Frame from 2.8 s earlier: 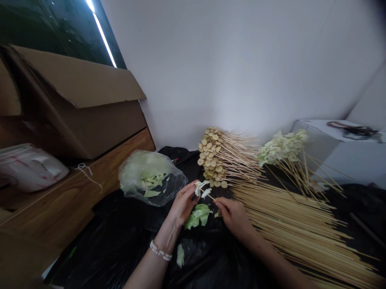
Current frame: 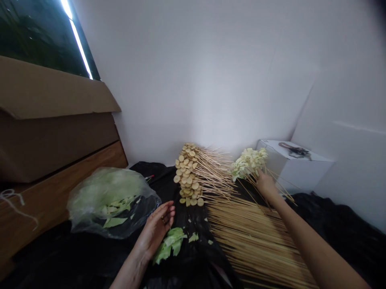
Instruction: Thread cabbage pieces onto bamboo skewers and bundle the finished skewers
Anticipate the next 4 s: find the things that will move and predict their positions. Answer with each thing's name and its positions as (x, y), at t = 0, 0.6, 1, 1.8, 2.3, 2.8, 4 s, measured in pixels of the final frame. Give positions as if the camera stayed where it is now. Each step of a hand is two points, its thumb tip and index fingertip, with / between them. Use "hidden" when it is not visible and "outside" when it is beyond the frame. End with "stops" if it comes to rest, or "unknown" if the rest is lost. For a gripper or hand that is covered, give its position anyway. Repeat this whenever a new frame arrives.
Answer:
bamboo skewer: hidden hidden hidden (205, 225) (206, 220) (196, 218) (196, 235)
light green cabbage piece: hidden hidden (176, 239) (175, 241) (175, 219) (177, 219) (185, 239)
left hand: (168, 208)/(171, 203) (170, 207)/(172, 202) (172, 210)/(175, 206) (177, 242)/(181, 231) (173, 214)/(177, 210) (179, 220)/(179, 212) (190, 243)/(189, 238)
right hand: (259, 179)/(255, 170) (234, 205)/(230, 206) (230, 223)/(229, 227) (217, 232)/(208, 227) (219, 230)/(210, 220) (196, 221)/(196, 212) (195, 237)/(195, 241)

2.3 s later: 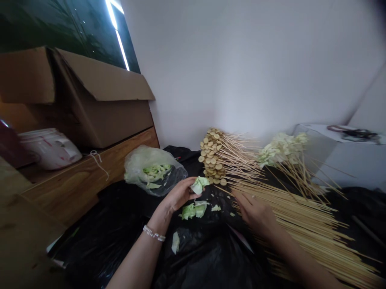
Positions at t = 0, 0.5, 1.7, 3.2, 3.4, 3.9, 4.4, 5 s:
bamboo skewer: (228, 193) (218, 186) (217, 201) (221, 201) (221, 200) (217, 186) (213, 189) (213, 191)
light green cabbage piece: (200, 185) (201, 184) (208, 200) (210, 196) (210, 195) (198, 182) stops
left hand: (198, 180)/(201, 179) (203, 185)/(202, 181) (213, 202)/(212, 200) (217, 202)/(212, 196) (216, 198)/(211, 195) (203, 183)/(199, 183) (202, 182)/(198, 183) (202, 185)/(200, 186)
right hand: (241, 202)/(231, 193) (218, 188)/(218, 182) (217, 202)/(217, 205) (221, 202)/(212, 178) (219, 198)/(213, 175) (223, 192)/(218, 192) (221, 196)/(215, 192) (222, 198)/(215, 196)

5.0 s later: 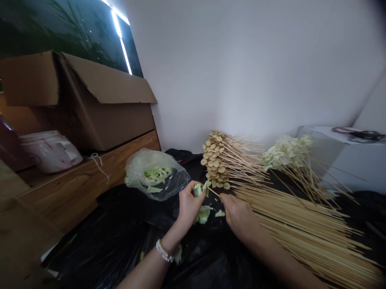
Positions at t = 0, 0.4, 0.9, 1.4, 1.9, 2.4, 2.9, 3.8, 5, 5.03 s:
bamboo skewer: (217, 195) (222, 196) (221, 193) (218, 194) (218, 194) (221, 196) (226, 191) (223, 193) stops
light green cabbage piece: (202, 189) (209, 194) (203, 186) (202, 184) (203, 184) (211, 190) (219, 188) (217, 189) stops
left hand: (206, 189)/(203, 190) (217, 197)/(213, 194) (205, 187)/(202, 184) (205, 186)/(199, 185) (206, 187)/(198, 184) (210, 192)/(206, 189) (211, 200)/(211, 197) (202, 184)/(197, 182) stops
right hand: (226, 203)/(219, 201) (226, 200)/(220, 200) (226, 198)/(219, 195) (226, 204)/(216, 192) (226, 204)/(217, 193) (227, 205)/(219, 197) (229, 196)/(225, 195) (228, 198)/(222, 196) stops

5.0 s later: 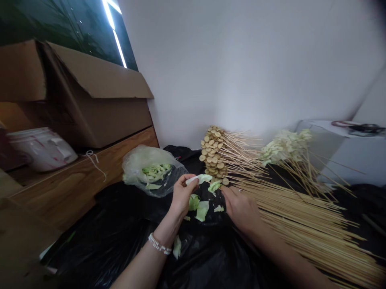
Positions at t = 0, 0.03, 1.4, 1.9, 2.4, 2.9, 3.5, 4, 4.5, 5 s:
bamboo skewer: (221, 189) (221, 189) (221, 188) (221, 190) (221, 191) (221, 192) (220, 193) (220, 194) (217, 195) (219, 190)
light green cabbage piece: (215, 186) (215, 186) (215, 187) (216, 189) (216, 190) (217, 191) (214, 191) (214, 191) (211, 193) (215, 186)
white cabbage strip: (199, 179) (199, 179) (198, 180) (199, 180) (200, 183) (207, 187) (203, 184) (203, 186) (203, 190) (211, 184)
left hand: (200, 179)/(195, 178) (200, 179)/(195, 178) (202, 179)/(199, 178) (203, 181)/(202, 180) (208, 185)/(207, 183) (205, 182)/(202, 181) (200, 179)/(198, 179) (201, 180)/(202, 178) (208, 184)/(209, 181) (210, 186)/(209, 178)
right hand: (225, 194)/(220, 189) (225, 194)/(219, 189) (226, 194)/(221, 195) (226, 196)/(222, 197) (227, 198)/(221, 198) (226, 196)/(220, 198) (224, 197)/(216, 200) (223, 197)/(219, 204) (220, 198)/(211, 197) (222, 193)/(215, 192)

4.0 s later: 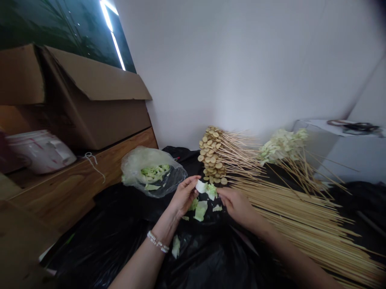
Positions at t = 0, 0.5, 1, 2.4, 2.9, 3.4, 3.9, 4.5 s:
bamboo skewer: (218, 193) (215, 195) (217, 190) (221, 184) (221, 185) (221, 184) (218, 187) (217, 191)
light green cabbage piece: (212, 191) (209, 193) (213, 186) (214, 181) (214, 181) (215, 180) (212, 184) (209, 188)
white cabbage strip: (201, 186) (201, 190) (208, 184) (204, 174) (204, 175) (204, 174) (200, 179) (199, 183)
green cabbage leaf piece: (194, 204) (194, 204) (194, 204) (194, 204) (192, 203) (195, 190) (187, 176) (187, 176)
left hand: (199, 180)/(200, 178) (206, 184)/(207, 181) (208, 186)/(207, 178) (195, 195)/(197, 193) (195, 199)/(192, 195) (195, 189)/(193, 185) (190, 176)/(187, 174) (191, 177)/(188, 174)
right hand: (221, 196)/(217, 204) (218, 198)/(209, 197) (220, 193)/(214, 192) (225, 189)/(219, 189) (225, 190)/(218, 188) (226, 188)/(220, 188) (223, 191)/(216, 190) (221, 194)/(214, 196)

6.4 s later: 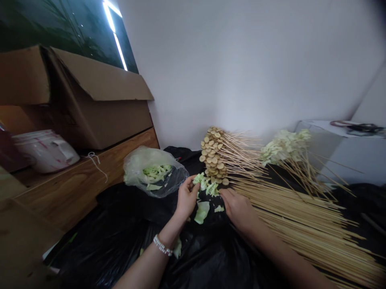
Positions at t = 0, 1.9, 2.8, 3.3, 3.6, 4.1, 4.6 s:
bamboo skewer: hidden hidden hidden (239, 190) (225, 200) (222, 203) (221, 204)
left hand: (200, 183)/(199, 178) (198, 180)/(195, 174) (203, 185)/(205, 184) (203, 187)/(205, 185) (201, 196)/(205, 194) (202, 206)/(204, 203) (204, 195)/(202, 195)

